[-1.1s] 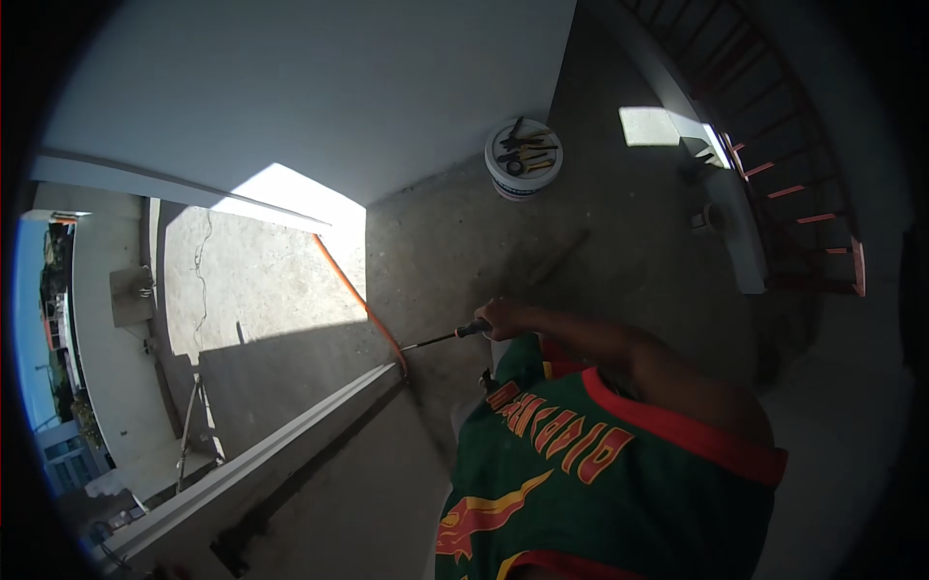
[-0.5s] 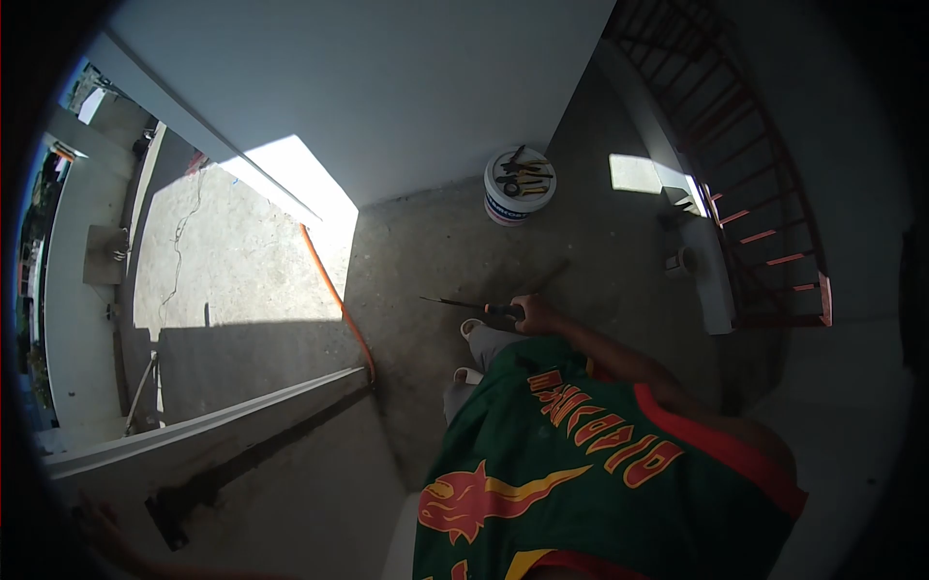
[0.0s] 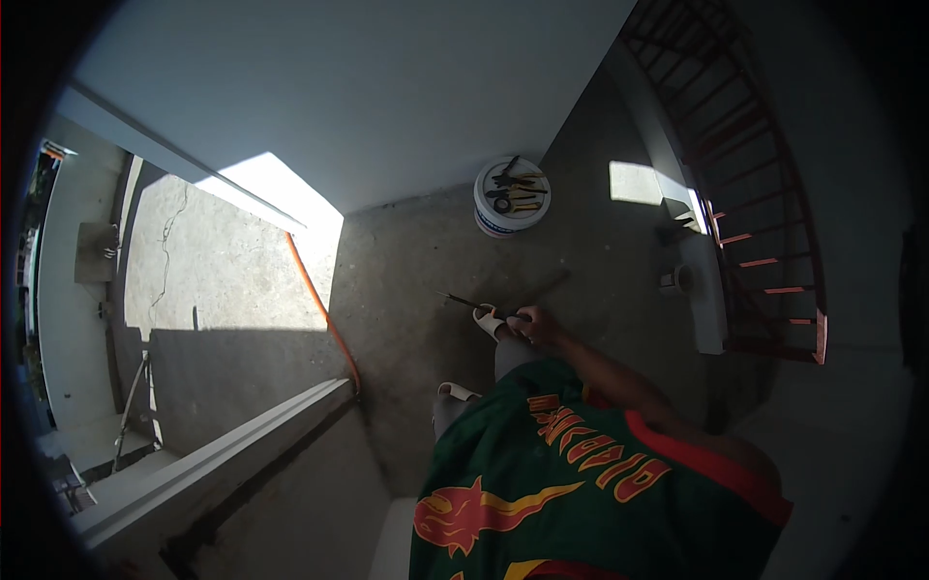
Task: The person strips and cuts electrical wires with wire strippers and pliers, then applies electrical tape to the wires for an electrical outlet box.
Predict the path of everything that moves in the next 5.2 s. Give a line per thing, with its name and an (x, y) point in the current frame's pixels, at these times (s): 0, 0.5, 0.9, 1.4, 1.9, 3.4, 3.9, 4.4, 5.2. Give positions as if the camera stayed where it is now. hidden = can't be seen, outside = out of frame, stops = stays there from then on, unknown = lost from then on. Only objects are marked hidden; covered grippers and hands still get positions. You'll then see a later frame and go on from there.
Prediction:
long screwdriver with black handle: (486, 309) (512, 240) (523, 209) (510, 187) hidden hidden hidden hidden hidden
roll of black electrical tape: (501, 204) (501, 204) (501, 204) (501, 204) hidden (134, 495) (126, 520) (97, 478) (93, 501)

